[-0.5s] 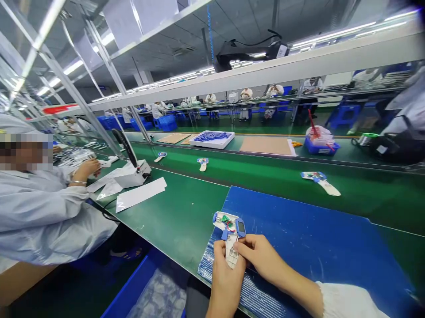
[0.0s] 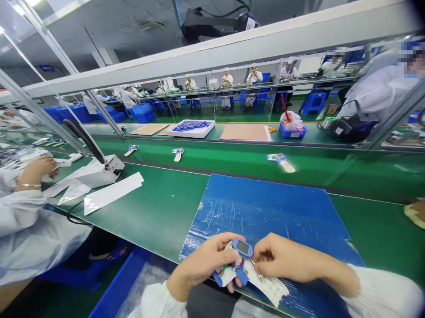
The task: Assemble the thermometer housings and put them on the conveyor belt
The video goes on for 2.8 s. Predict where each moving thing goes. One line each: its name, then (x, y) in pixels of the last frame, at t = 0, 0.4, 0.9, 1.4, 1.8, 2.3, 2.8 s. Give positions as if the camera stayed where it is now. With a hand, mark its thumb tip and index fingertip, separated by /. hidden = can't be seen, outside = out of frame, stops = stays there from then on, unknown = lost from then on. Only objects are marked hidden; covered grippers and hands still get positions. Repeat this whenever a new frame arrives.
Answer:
white and blue thermometer housing: (247, 268) (243, 256) (243, 260) (246, 261) (241, 253) (242, 254) (245, 257)
left hand: (237, 249)/(241, 240) (245, 258)/(243, 246) (244, 263)/(244, 250) (249, 266)/(249, 252) (244, 253)/(242, 245) (238, 247)/(239, 237) (241, 255)/(246, 242)
right hand: (259, 266)/(262, 273) (256, 257)/(245, 252) (261, 263)/(245, 253) (253, 253)/(258, 263) (258, 259)/(251, 258) (257, 252)/(250, 253) (258, 258)/(253, 260)

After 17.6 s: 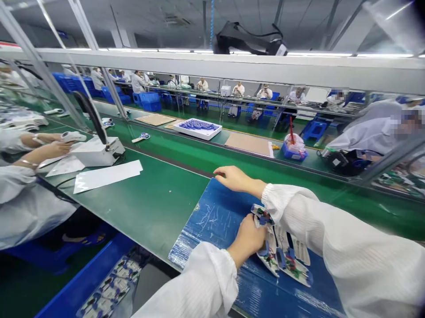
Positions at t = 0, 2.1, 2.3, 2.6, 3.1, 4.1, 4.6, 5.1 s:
pair of wired thermometer housings: hidden (150, 286) (129, 289) (76, 293) (218, 230) hidden hidden hidden
left hand: (267, 228)/(261, 217) (145, 279)/(149, 279) (123, 281)/(127, 281) (83, 270)/(88, 269) (228, 219)/(224, 213) (148, 267)/(150, 269) unknown

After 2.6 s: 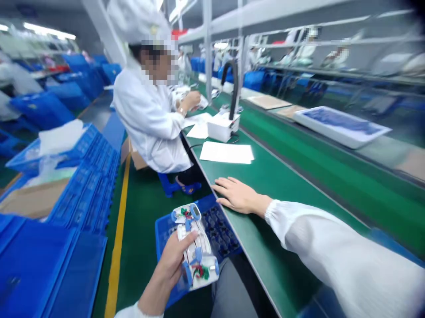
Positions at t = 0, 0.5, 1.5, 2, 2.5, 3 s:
pair of wired thermometer housings: (194, 246) outside hidden hidden hidden hidden
pair of wired thermometer housings: (216, 234) (216, 234) (216, 234) (215, 235) (215, 236) (196, 236)
left hand: (201, 230)/(199, 224) outside (216, 233)/(216, 236) unknown
right hand: (220, 197)/(214, 185) outside (222, 196)/(212, 182) unknown

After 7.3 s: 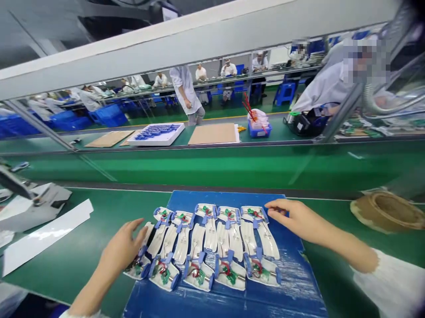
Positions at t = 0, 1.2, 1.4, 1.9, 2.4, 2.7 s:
white and blue thermometer housing: (258, 223) (244, 236) (243, 236) (234, 242) (229, 249) (227, 250)
left hand: (147, 227)/(145, 223) (249, 242)/(250, 231) (244, 244)/(245, 230) (234, 248)/(238, 235) (227, 256)/(233, 239) (228, 257)/(230, 242)
right hand: (268, 210)/(264, 210) (264, 239)/(263, 246) (262, 239)/(260, 244) (253, 240)/(245, 240) (239, 244)/(232, 248) (237, 250)/(231, 248)

